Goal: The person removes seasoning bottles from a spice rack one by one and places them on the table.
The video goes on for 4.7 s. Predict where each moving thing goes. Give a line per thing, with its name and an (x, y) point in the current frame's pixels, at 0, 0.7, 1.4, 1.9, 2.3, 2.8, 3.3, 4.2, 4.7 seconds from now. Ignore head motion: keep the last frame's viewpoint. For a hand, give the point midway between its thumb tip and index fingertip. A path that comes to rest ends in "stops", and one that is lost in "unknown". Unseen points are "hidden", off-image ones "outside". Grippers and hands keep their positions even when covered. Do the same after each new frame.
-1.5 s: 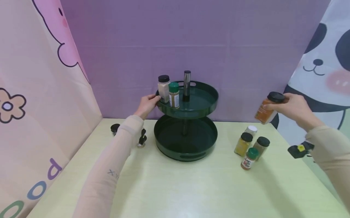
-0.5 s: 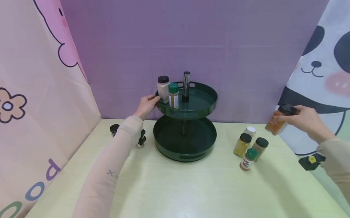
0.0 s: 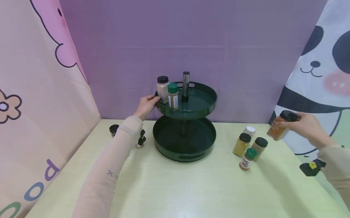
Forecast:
orange spice bottle with black cap: (282, 125) (287, 134) (288, 140) (290, 146) (289, 149) (286, 156) (284, 160) (282, 162) (282, 163)
right hand: (282, 121) (289, 130) (291, 135) (291, 142) (290, 146) (289, 151) (287, 154) (285, 156) (286, 157)

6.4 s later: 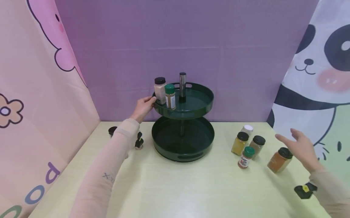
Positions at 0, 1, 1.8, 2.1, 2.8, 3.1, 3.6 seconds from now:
left hand: (155, 96) (152, 104) (157, 114) (155, 114) (157, 97) (163, 90) (170, 88)

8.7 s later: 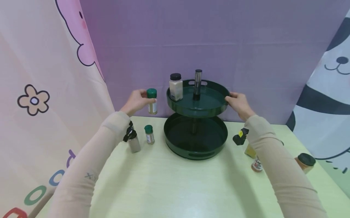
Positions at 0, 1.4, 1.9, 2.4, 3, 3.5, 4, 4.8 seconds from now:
small spice bottle with green cap: (152, 101) (154, 122) (154, 128) (154, 134) (154, 139) (155, 142) (156, 144) (155, 145)
left hand: (155, 97) (156, 118) (156, 124) (156, 129) (157, 136) (158, 139) stops

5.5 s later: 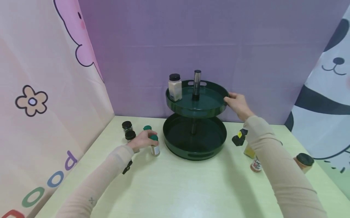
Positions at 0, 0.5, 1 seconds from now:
left hand: (159, 137) (156, 106) (164, 86)

